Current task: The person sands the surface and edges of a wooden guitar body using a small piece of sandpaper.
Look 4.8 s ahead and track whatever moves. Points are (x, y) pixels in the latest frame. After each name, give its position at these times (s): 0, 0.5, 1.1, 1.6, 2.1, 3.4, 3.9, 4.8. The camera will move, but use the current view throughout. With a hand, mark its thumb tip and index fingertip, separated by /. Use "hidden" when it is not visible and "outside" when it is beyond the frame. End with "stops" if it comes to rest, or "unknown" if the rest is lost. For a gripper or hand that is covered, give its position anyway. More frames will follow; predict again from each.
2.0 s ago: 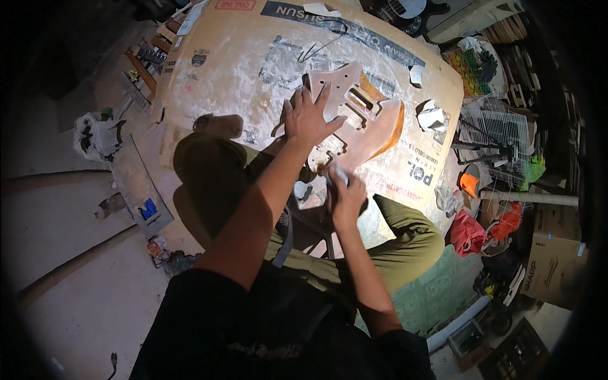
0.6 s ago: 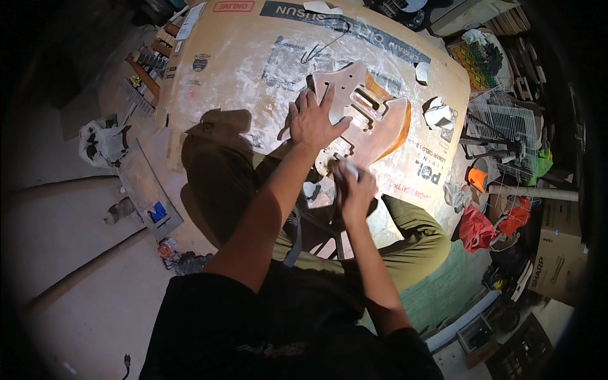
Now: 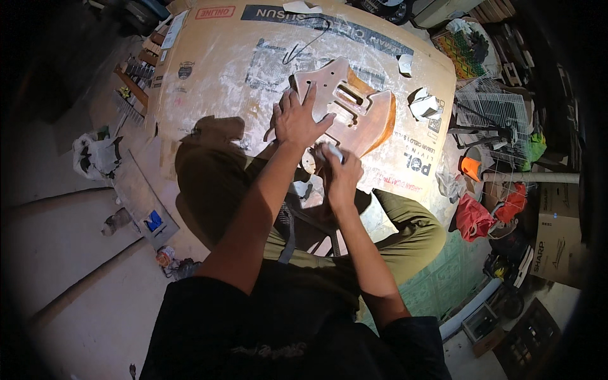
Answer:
small grey sandpaper block: (334, 153) (338, 187) (335, 158) (337, 149) (341, 180) (332, 177) (353, 156) (360, 150)
left hand: (332, 117)/(313, 84) (332, 118)/(313, 84) (335, 117)/(315, 84) (335, 117)/(314, 83) (334, 117)/(314, 84) (333, 116)/(313, 82) (334, 117)/(315, 83) (341, 130)/(313, 82)
right hand: (329, 167)/(327, 147) (330, 197)/(326, 182) (328, 172)/(323, 152) (328, 165)/(327, 144) (332, 192)/(330, 176) (326, 187)/(322, 171) (347, 173)/(346, 155) (351, 161)/(352, 146)

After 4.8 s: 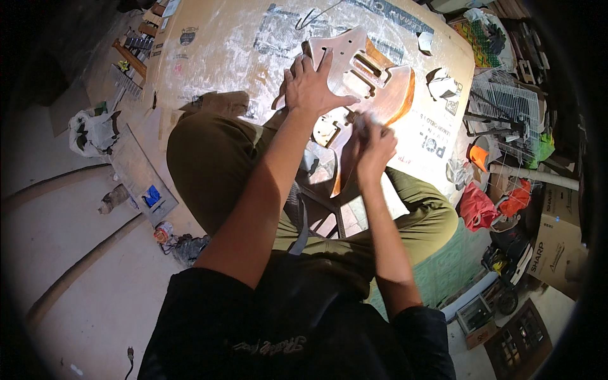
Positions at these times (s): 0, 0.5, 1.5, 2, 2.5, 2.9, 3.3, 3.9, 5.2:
small grey sandpaper block: (374, 124) (347, 149) (340, 132) (349, 158) (351, 169) (348, 169) (346, 167) (343, 136) (347, 166)
left hand: (354, 102)/(326, 51) (344, 113)/(328, 52) (338, 115)/(329, 52) stops
right hand: (365, 136)/(366, 119) (345, 162)/(336, 143) (337, 149)/(330, 128) (341, 170)/(335, 153) (344, 183)/(340, 164) (343, 175)/(336, 159) (342, 179)/(335, 163) (340, 149)/(331, 131) (343, 176)/(335, 161)

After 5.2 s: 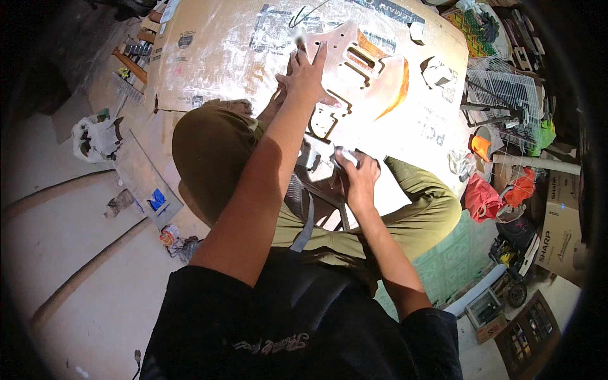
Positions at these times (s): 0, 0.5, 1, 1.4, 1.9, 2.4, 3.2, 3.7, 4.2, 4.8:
small grey sandpaper block: (348, 157) (346, 151) (340, 122) (339, 122) (344, 140) (350, 164) (348, 164) (348, 155) (359, 121) (380, 92)
right hand: (344, 168)/(335, 152) (340, 167)/(336, 146) (339, 138)/(330, 119) (339, 137)/(329, 119) (341, 153)/(332, 135) (345, 176)/(336, 158) (344, 174)/(336, 156) (342, 171)/(336, 152) (352, 135)/(352, 114) (371, 107)/(372, 88)

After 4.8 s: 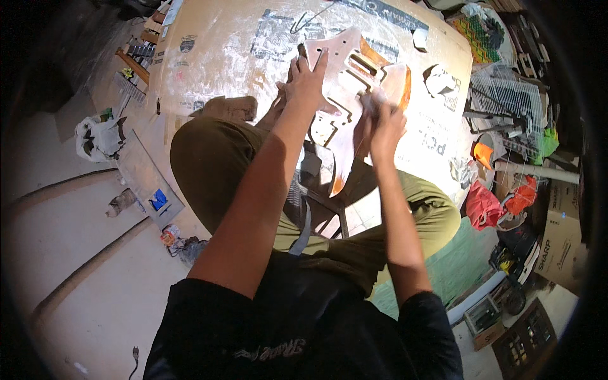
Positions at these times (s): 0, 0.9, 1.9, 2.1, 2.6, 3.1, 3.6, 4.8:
small grey sandpaper block: (379, 99) (396, 71) (388, 98) (392, 87) (398, 65) (395, 66) (379, 87) (377, 89)
left hand: (336, 113)/(324, 51) (334, 113)/(322, 50) (335, 115)/(326, 50) (328, 115)/(316, 54) (328, 115)/(313, 52) (325, 117)/(312, 50) (322, 117)/(307, 51) (323, 121)/(311, 56)
right hand: (370, 114)/(371, 95) (391, 86)/(394, 72) (384, 100)/(386, 82) (380, 105)/(380, 86) (390, 77)/(393, 63) (386, 76)/(389, 61) (372, 98)/(372, 80) (372, 101)/(370, 84)

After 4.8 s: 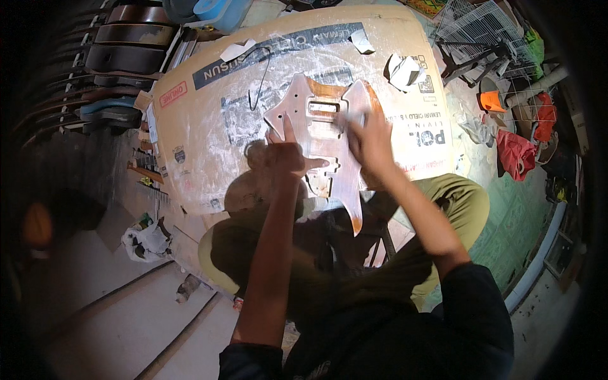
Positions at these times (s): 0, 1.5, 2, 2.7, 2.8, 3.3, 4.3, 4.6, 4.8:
small grey sandpaper block: (351, 120) (404, 183) (401, 181) (395, 179) (393, 178) (396, 180) stops
left hand: (323, 169)/(282, 117) (340, 152)/(304, 117) (363, 215)/(370, 189) (280, 144)/(259, 131) (308, 152)/(287, 132) (272, 168)/(253, 155) (332, 173)/(313, 147) (340, 157)/(310, 134) (369, 179)/(348, 143)
right hand: (351, 132)/(341, 119) (397, 190)/(406, 173) (396, 186)/(403, 170) (388, 184)/(395, 169) (387, 185)/(394, 169) (389, 186)/(395, 170) (392, 186)/(400, 173) stops

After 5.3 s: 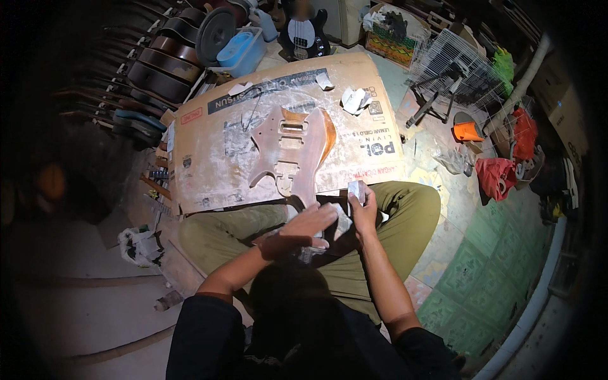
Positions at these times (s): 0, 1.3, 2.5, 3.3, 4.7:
small grey sandpaper block: (356, 192) (364, 193) (359, 193) (349, 198) (342, 200)
left hand: (327, 244)/(332, 212) (320, 238)/(320, 199) (311, 224)/(311, 193) (336, 141)/(321, 113) (334, 201)/(332, 191)
right hand: (349, 195)/(358, 185) (356, 196)/(365, 187) (353, 195)/(361, 187) (343, 197)/(352, 190) (348, 194)/(340, 185)

